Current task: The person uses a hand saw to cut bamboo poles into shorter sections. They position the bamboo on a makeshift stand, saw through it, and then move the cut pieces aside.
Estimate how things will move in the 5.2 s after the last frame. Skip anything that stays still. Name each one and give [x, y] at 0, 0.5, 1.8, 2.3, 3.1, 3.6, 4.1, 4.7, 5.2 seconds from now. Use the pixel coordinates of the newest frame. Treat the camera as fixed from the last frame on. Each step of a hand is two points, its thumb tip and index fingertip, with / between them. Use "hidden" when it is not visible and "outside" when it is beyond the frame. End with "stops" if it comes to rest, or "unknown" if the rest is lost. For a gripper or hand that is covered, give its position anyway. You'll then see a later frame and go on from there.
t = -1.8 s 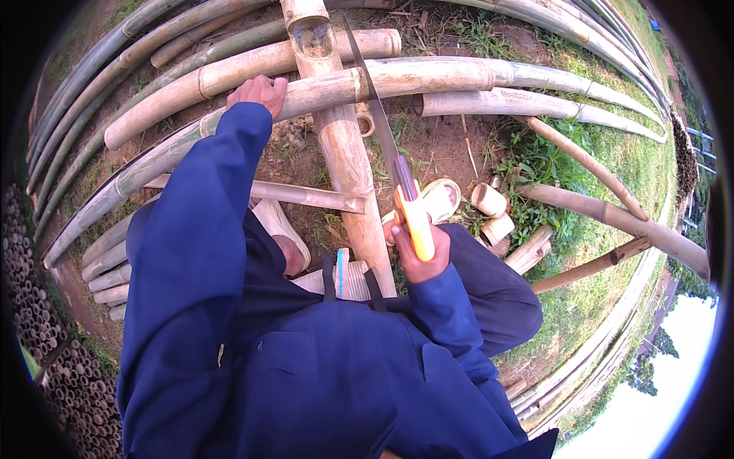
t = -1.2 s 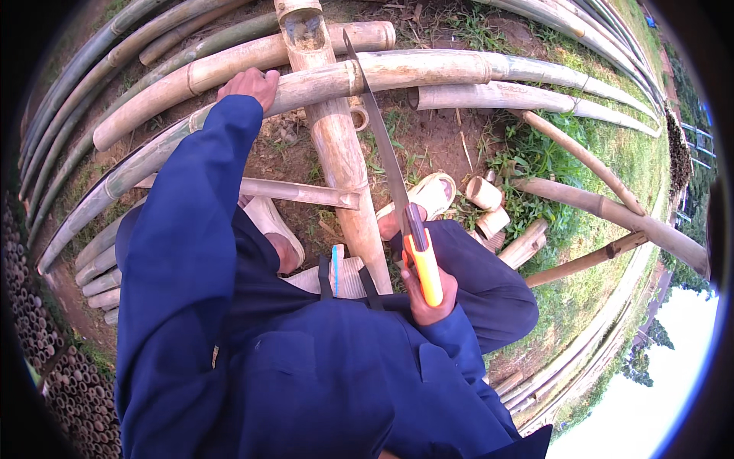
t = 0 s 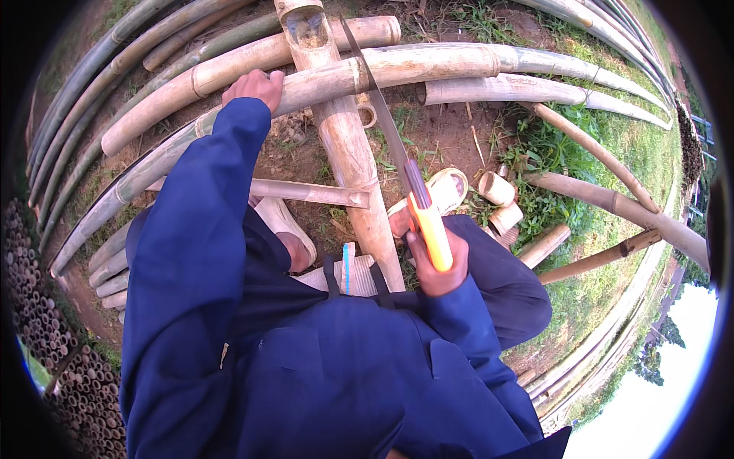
hand saw with orange-yellow handle: [403, 163] [406, 178] [386, 134] [384, 111] [403, 174] [407, 192] [407, 199] [399, 165] [393, 163]
long grey-green bamboo pole: [210, 123] [208, 125] [212, 117] [214, 109] [215, 115] [209, 120] [209, 117] [214, 119] [219, 179]
left hand: [274, 72]/[260, 86] [275, 71]/[260, 86] [276, 70]/[264, 84] [275, 65]/[262, 79] [276, 68]/[261, 83] [277, 72]/[261, 84] [275, 70]/[261, 84] [278, 69]/[264, 84] [299, 124]/[281, 134]
right hand: [408, 229]/[410, 219] [412, 245]/[414, 231] [393, 210]/[398, 206] [387, 190]/[391, 191] [406, 244]/[409, 230] [414, 263]/[417, 245] [412, 261]/[417, 239] [404, 240]/[405, 228] [395, 233]/[400, 225]

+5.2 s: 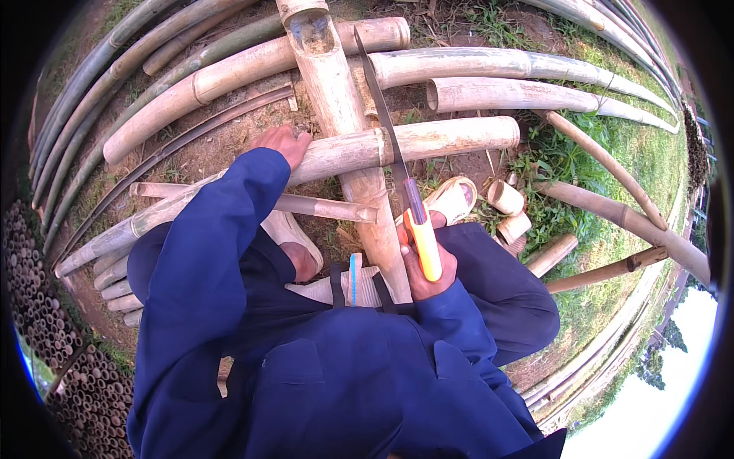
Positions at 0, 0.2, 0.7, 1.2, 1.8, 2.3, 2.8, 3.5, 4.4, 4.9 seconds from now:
hand saw with orange-yellow handle: [403, 172] [400, 168] [393, 89] [400, 137] [395, 119] [393, 112] [393, 101] [419, 206] [594, 239] [550, 191]
long grey-green bamboo pole: [224, 186] [222, 184] [213, 126] [210, 121] [204, 121] [207, 115] [208, 112] [203, 116] [206, 125] [213, 141]
left hand: [305, 129]/[287, 138] [304, 133]/[285, 142] [287, 73]/[270, 82] [281, 63]/[263, 76] [277, 63]/[260, 79] [277, 58]/[256, 79] [277, 59]/[257, 76] [275, 53]/[254, 69] [281, 77]/[265, 76] [297, 121]/[271, 93]
right hand: [404, 244]/[409, 236] [403, 248]/[409, 236] [396, 165]/[400, 163] [399, 214]/[404, 211] [401, 201]/[406, 197] [401, 195]/[406, 194] [398, 195]/[403, 196] [422, 278]/[429, 253] [573, 312]/[582, 300] [513, 279]/[518, 275]

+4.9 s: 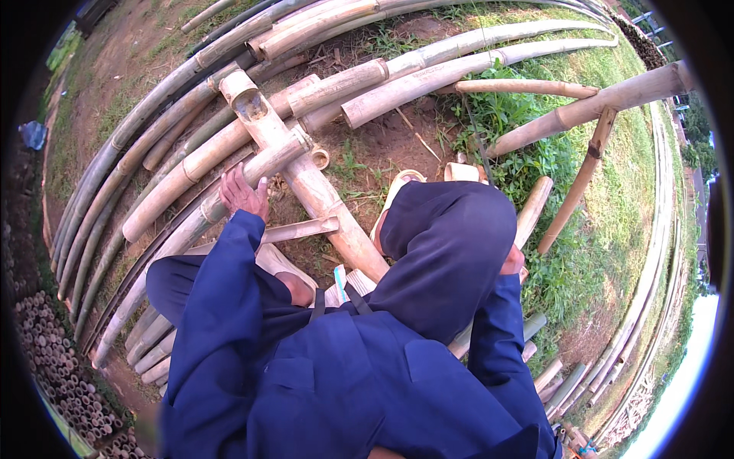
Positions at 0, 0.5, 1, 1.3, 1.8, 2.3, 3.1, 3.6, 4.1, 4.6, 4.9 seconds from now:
hand saw with orange-yellow handle: [478, 143] [442, 149] [446, 196] stops
long grey-green bamboo pole: [209, 211] [212, 214] [297, 208] stops
short pale bamboo tube: [337, 87] [337, 87] [337, 87] [319, 95] [325, 97] [373, 60] [508, 271] [503, 269] [482, 254] [472, 259] [491, 256]
left hand: [265, 179]/[240, 162] [270, 163]/[244, 142] [243, 121]/[235, 117] [222, 101]/[215, 95] [200, 112]/[195, 106] [223, 104]/[219, 100] [253, 116]/[254, 110] [242, 129]/[242, 125] [240, 136]/[241, 130] [243, 140]/[242, 135] [247, 142]/[245, 137]
right hand: [490, 237]/[494, 232] [453, 259]/[459, 251] [389, 112]/[387, 97] [341, 99]/[321, 72] [342, 103]/[322, 82] [367, 88]/[374, 43] [487, 271]/[520, 261] [483, 270]/[515, 262] [466, 252]/[493, 242] [460, 256]/[494, 246] [470, 253]/[516, 255]

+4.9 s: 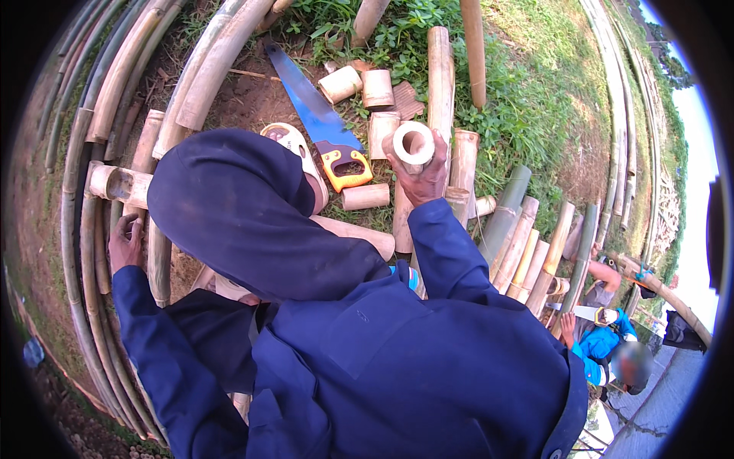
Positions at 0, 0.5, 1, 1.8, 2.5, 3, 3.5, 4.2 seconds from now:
long grey-green bamboo pole: [159, 272] [159, 272] [159, 272] [159, 272] [159, 272] [159, 272] [159, 272] [170, 357]
short pale bamboo tube: [413, 148] [405, 156] [402, 162] [438, 138] [534, 152] [478, 172] hidden hidden
left hand: [135, 219]/[134, 215] [141, 219]/[140, 214] [141, 223]/[140, 219] [142, 219]/[141, 215] [138, 223]/[138, 219] [123, 257]/[120, 248] [154, 357]/[140, 348] [211, 361]/[211, 345]
right hand: [389, 157]/[437, 132] [390, 169]/[415, 143] [390, 175]/[407, 161] [468, 131]/[496, 130] [534, 140]/[565, 124] [491, 155]/[499, 154] [174, 58]/[163, 25] [197, 195]/[169, 191]

